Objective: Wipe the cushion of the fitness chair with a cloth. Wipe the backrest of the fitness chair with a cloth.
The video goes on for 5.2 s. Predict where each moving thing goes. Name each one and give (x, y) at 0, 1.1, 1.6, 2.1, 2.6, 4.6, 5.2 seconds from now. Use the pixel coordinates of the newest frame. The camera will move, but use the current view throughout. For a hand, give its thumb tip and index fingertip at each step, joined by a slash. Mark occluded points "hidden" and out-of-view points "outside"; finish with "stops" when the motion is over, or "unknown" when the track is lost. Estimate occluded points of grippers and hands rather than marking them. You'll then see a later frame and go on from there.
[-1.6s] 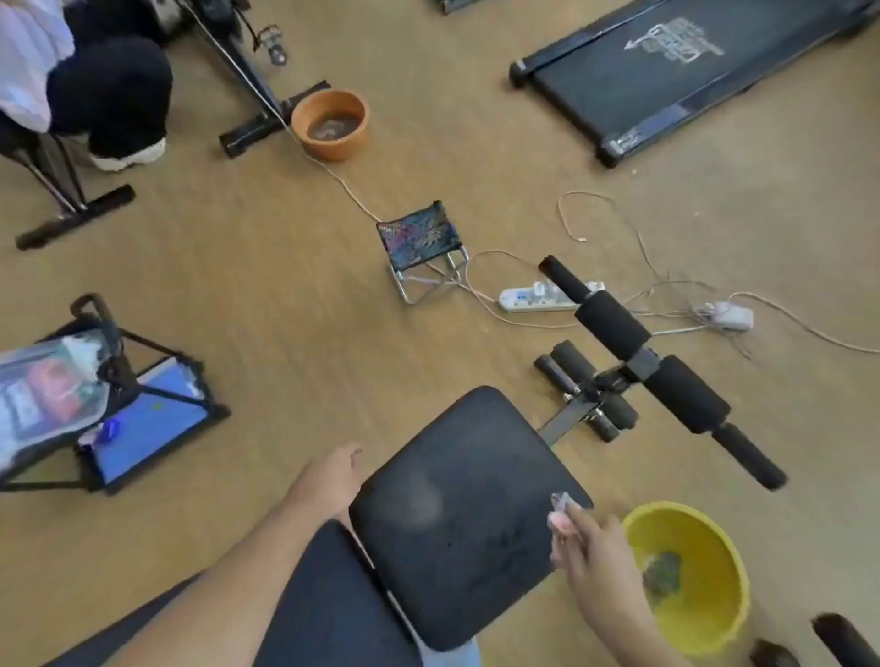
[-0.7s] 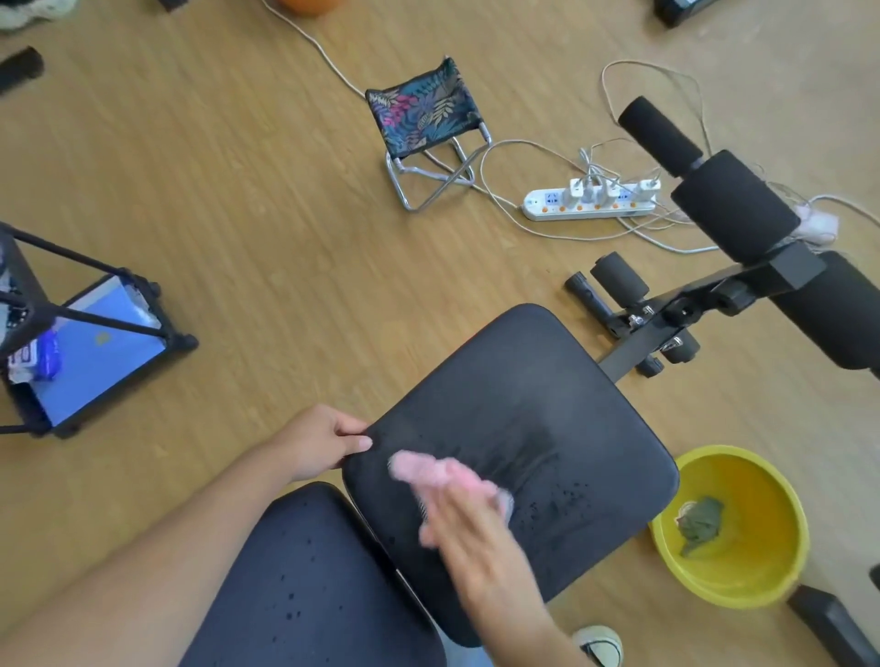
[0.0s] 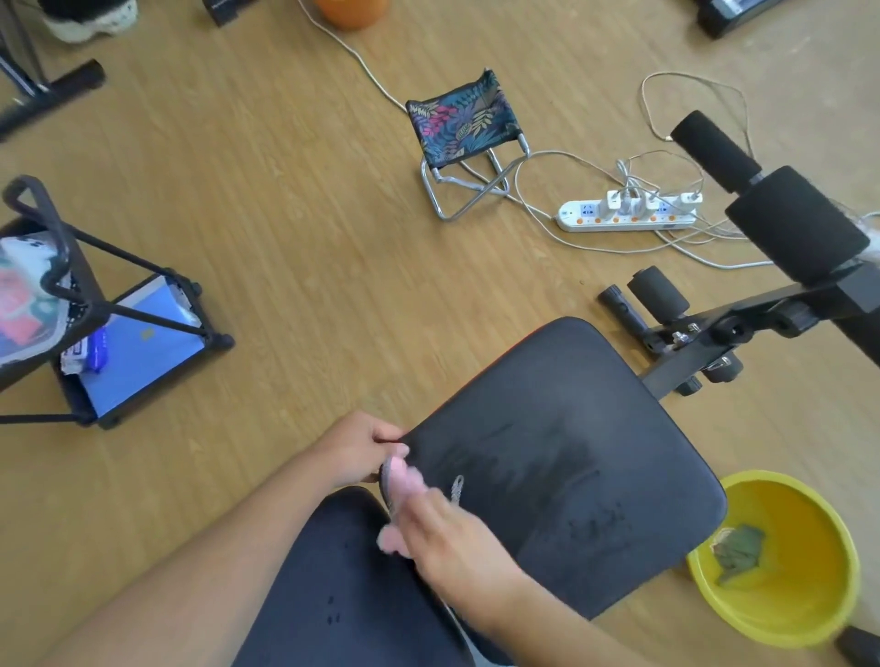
pink cleaning cloth: (400, 498) (615, 469) (513, 616) (568, 577) (425, 527) outside outside
left hand: (402, 450)/(418, 454) (395, 463)/(416, 448) (398, 459)/(396, 441) (403, 456)/(419, 452) (398, 456)/(410, 455) (801, 585)/(803, 584) outside
right hand: (425, 488)/(427, 474) (614, 466)/(590, 473) (505, 625)/(506, 597) (565, 613)/(557, 605) (425, 551)/(431, 534) outside outside

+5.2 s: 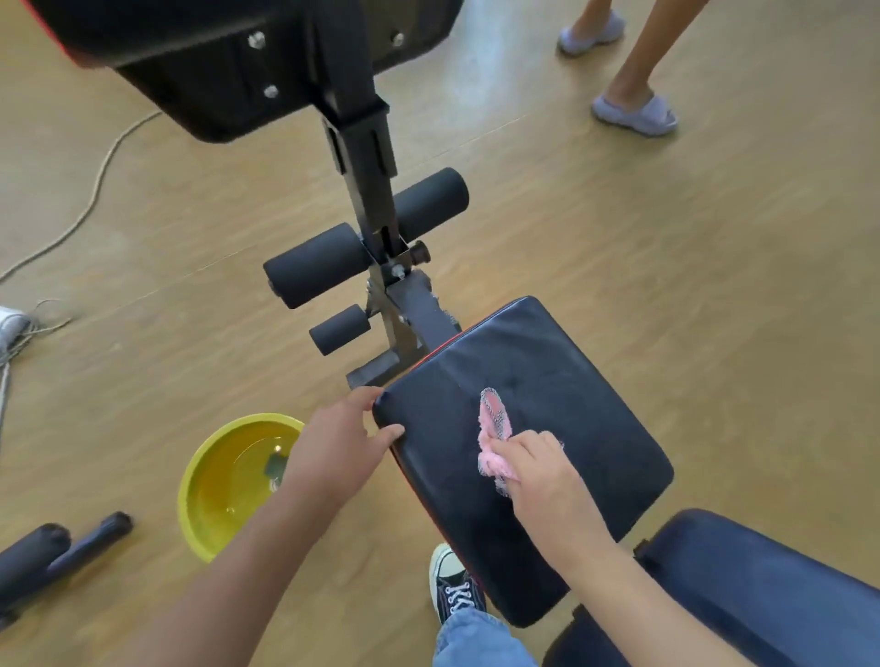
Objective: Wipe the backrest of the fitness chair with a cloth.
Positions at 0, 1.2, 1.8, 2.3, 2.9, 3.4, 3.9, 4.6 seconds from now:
pink cleaning cloth: (494, 440) (479, 488) (492, 348) (490, 313) (442, 476) (518, 525) (569, 495) (594, 384)
left hand: (400, 420)/(387, 384) (388, 410)/(386, 394) (390, 406)/(389, 394) (368, 425)/(391, 396) (376, 404)/(388, 389) (378, 400)/(387, 389) (381, 404)/(387, 385) (389, 418)/(388, 392)
right hand: (522, 481)/(493, 456) (498, 484)/(493, 476) (514, 364)/(500, 357) (471, 326)/(468, 326) (460, 461)/(458, 476) (546, 521)/(549, 538) (587, 520)/(576, 538) (595, 409)/(594, 392)

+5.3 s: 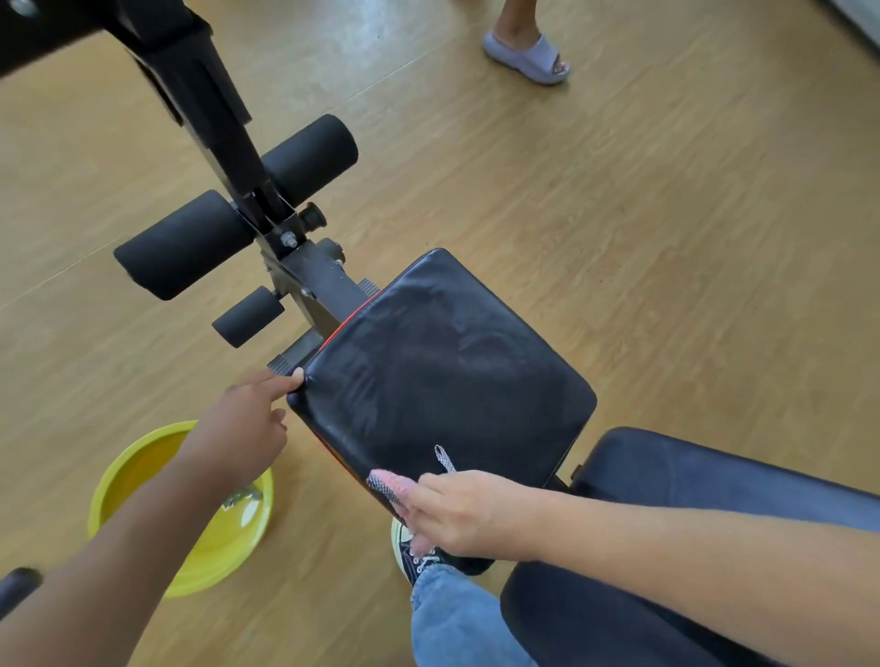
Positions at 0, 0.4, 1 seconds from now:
pink cleaning cloth: (393, 492) (301, 449) (372, 314)
left hand: (274, 409)/(301, 374) (273, 407)/(303, 382) (294, 397)/(301, 365)
right hand: (397, 517)/(411, 493) (298, 461)/(315, 461) (388, 341)/(377, 326)

